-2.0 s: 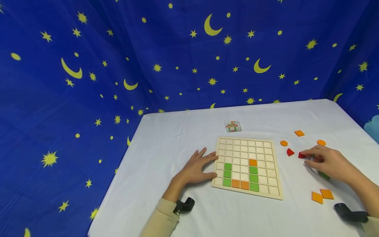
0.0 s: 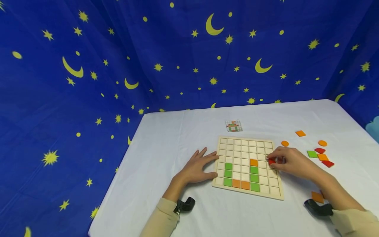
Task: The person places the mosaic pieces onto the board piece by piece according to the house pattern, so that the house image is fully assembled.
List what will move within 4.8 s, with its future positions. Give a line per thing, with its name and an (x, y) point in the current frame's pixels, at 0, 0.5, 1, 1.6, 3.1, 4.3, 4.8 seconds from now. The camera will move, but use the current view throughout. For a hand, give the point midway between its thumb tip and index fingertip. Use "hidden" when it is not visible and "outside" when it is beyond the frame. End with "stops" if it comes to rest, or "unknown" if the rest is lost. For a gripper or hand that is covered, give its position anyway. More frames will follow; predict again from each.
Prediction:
red quarter-circle tile: (272, 162) (264, 163) stops
orange square tile: (327, 195) (327, 195) (327, 195) (327, 195) (326, 193) (277, 167) (265, 163)
right hand: (268, 162) (259, 164) (258, 165) (276, 168) (321, 194) (274, 169) (261, 164)

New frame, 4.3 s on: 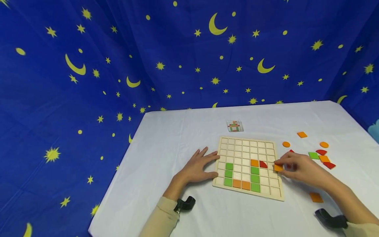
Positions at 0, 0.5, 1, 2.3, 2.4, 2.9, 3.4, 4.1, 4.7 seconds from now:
orange square tile: (278, 168) (266, 164) (256, 161) (246, 162) stops
right hand: (275, 170) (262, 165) (253, 162) (242, 163) (242, 163) (260, 165) (285, 174) (307, 194) (315, 202)

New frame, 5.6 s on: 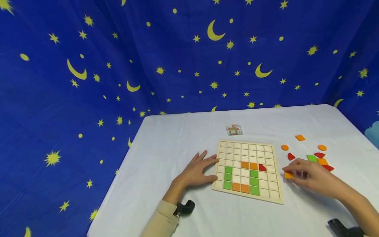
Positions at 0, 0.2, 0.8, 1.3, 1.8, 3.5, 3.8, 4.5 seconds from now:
orange square tile: (289, 175) (281, 170) (266, 160) (257, 158) (248, 160) (237, 164) stops
right hand: (284, 176) (276, 171) (262, 162) (253, 159) (244, 161) (236, 164) (247, 160) (277, 159)

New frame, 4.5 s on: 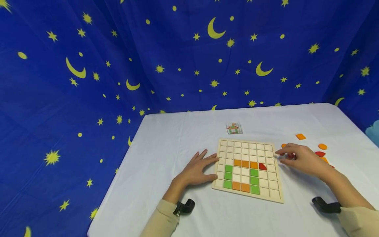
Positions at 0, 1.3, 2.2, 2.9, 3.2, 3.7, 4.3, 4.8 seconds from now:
orange square tile: (325, 160) (322, 160) (318, 160) (301, 157) (292, 155) (276, 155) (263, 155) (255, 157)
right hand: (277, 158) (321, 161) (317, 162) (298, 158) (290, 157) (274, 156) (261, 156) (251, 158)

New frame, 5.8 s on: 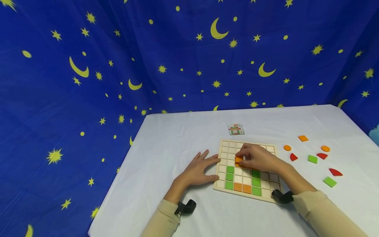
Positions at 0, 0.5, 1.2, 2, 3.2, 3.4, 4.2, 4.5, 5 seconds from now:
orange square tile: (239, 159) (234, 161) (231, 163) stops
red quarter-circle tile: (293, 157) (293, 157) (293, 157) (293, 157) (293, 157) (294, 157) (292, 157) (289, 157) (282, 156)
right hand: (235, 161) (230, 162) (229, 162) (255, 157) (287, 156) (290, 158) (289, 159) (288, 159) (281, 158)

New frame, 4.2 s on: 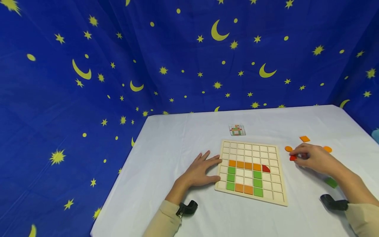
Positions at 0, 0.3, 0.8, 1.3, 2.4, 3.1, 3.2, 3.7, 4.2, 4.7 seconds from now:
red quarter-circle tile: (293, 158) (291, 158) (283, 157) (275, 156) (253, 158) (244, 159) (243, 159) (237, 159) (230, 160) (227, 161)
right hand: (291, 159) (290, 160) (283, 159) (275, 158) (252, 160) (242, 160) (241, 160) (235, 160) (228, 161) (225, 162)

